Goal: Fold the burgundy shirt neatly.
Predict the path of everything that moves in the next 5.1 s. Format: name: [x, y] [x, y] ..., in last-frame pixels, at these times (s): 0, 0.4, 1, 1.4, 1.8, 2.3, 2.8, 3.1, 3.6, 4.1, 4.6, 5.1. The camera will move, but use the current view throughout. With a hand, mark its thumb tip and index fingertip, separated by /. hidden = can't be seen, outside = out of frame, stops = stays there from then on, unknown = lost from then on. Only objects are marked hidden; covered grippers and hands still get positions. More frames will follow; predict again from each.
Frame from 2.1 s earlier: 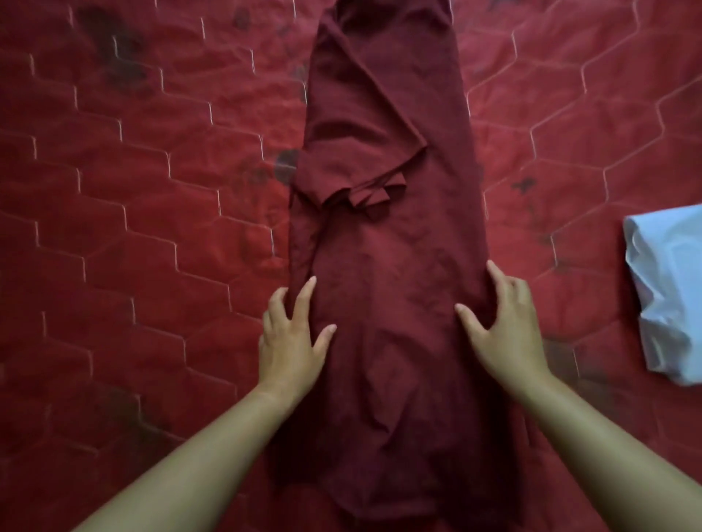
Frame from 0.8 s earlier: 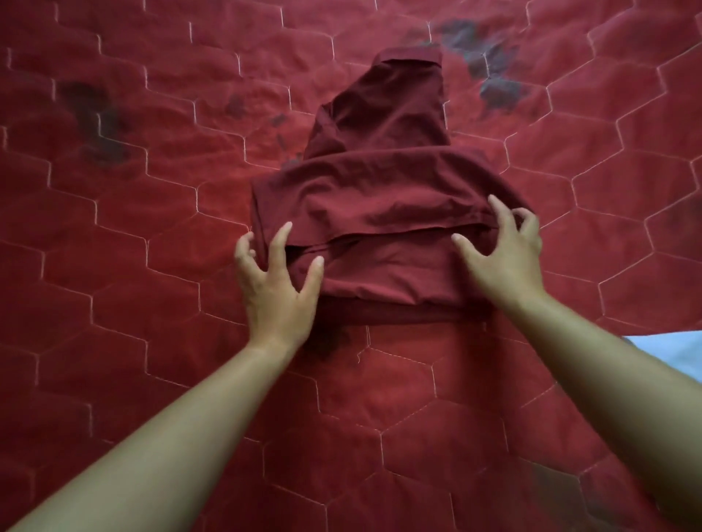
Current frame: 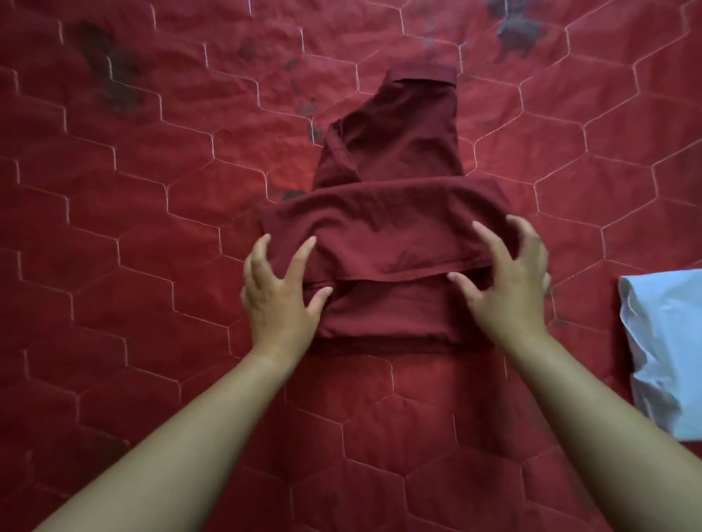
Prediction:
burgundy shirt: [393, 236] [395, 231] [391, 219] [387, 218] [392, 219] [394, 223] [392, 220] [386, 188] [368, 205] [366, 201] [363, 235] [379, 306]
left hand: [326, 290]/[309, 243] [318, 251]/[321, 243] [350, 251]/[353, 228] [381, 297]/[382, 271] [453, 337]/[448, 305] [363, 237]/[366, 236] [372, 183]/[362, 158] [311, 76]/[315, 58] [352, 208]/[350, 171] [335, 297]/[339, 278] [341, 342]/[335, 334] [296, 254]/[271, 235]
right hand: [454, 276]/[471, 233] [475, 277]/[472, 246] [485, 213]/[504, 181] [519, 305]/[523, 294] [487, 270]/[500, 247] [541, 217]/[542, 207] [482, 141]/[482, 143] [488, 10]/outside [457, 142]/[483, 113] [409, 290]/[412, 261] [438, 330]/[440, 324] [436, 225]/[455, 182]

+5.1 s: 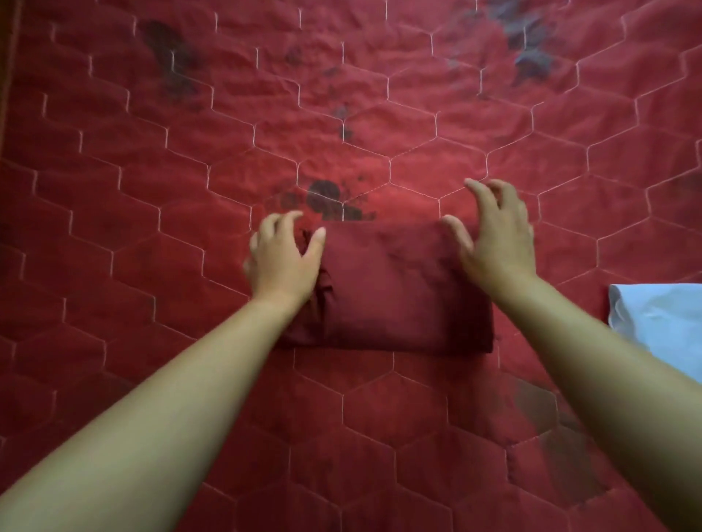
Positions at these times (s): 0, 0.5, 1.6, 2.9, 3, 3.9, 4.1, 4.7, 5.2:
burgundy shirt: [389, 285] [401, 290] outside outside [662, 419] outside outside outside outside
folded white shirt: [661, 324] [661, 324] [661, 324] outside [701, 265] outside outside outside outside
left hand: [321, 231]/[300, 214] [375, 276]/[335, 246] outside/[663, 324] [627, 367]/[534, 333] [561, 371]/[468, 336] outside outside outside unknown
right hand: [446, 218]/[466, 182] [429, 279]/[461, 245] outside outside outside outside outside outside unknown

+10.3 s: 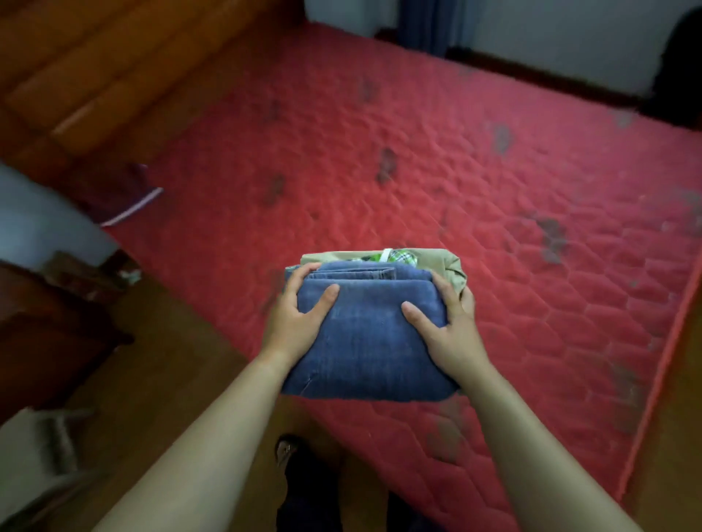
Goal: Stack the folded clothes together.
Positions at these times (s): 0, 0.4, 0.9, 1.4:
stack of folded jeans and khaki clothes: [373, 327] [6, 304] outside outside
left hand: [336, 286]/[326, 265] outside outside outside
right hand: [405, 309]/[424, 269] [10, 264]/[37, 213] outside outside/[9, 116]

